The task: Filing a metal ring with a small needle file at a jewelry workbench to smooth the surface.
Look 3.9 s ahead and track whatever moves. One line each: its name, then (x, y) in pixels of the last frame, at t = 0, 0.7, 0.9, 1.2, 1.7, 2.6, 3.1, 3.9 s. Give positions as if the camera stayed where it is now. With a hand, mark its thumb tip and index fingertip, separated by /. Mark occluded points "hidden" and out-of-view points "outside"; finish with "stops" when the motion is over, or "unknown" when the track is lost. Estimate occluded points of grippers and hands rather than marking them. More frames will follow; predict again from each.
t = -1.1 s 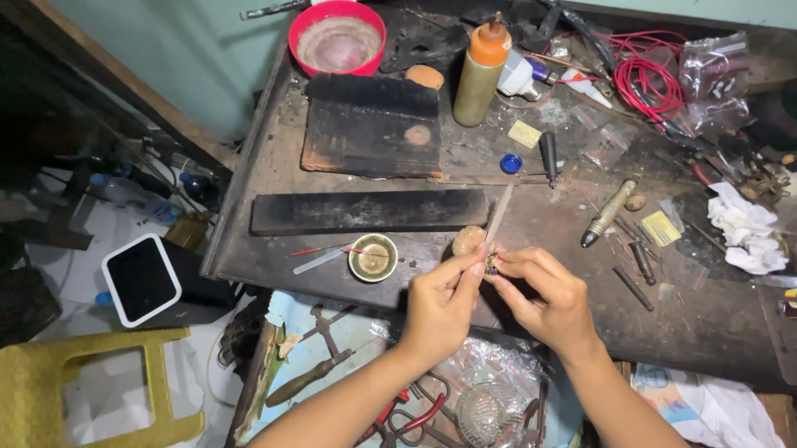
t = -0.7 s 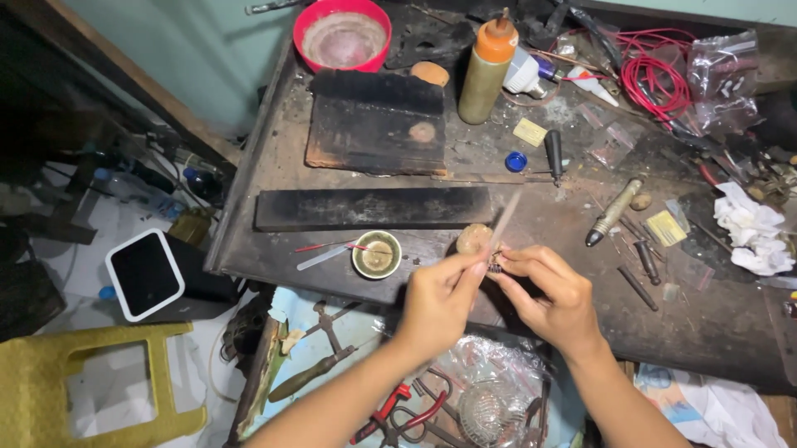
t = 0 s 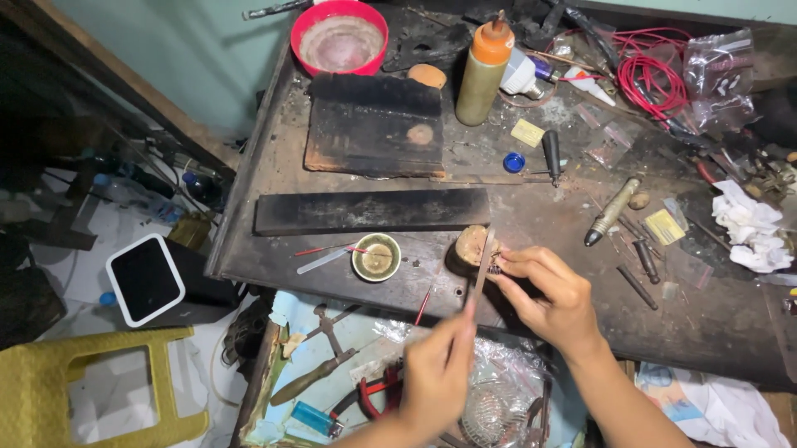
metal needle file: (481, 271) (496, 230) (485, 258) (501, 229) (499, 233) stops
left hand: (472, 329)/(489, 330) (481, 261)/(496, 256) (472, 308)/(493, 322) (485, 256)/(496, 242) (480, 262)/(488, 248) (483, 287)/(488, 263) (479, 276)/(494, 268) (479, 274)/(485, 253)

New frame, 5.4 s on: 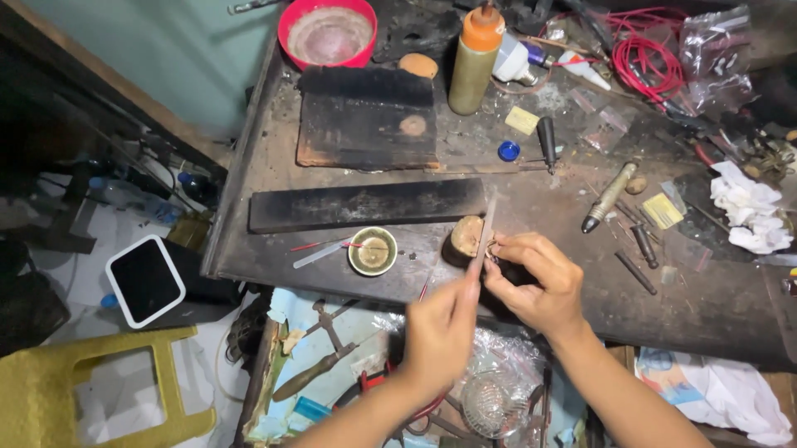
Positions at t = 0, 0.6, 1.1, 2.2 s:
metal needle file: (484, 234) (497, 222) (487, 220) (480, 246)
left hand: (470, 287)/(489, 283) (479, 248)/(489, 233) (478, 266)/(484, 243) (474, 298)/(490, 291)

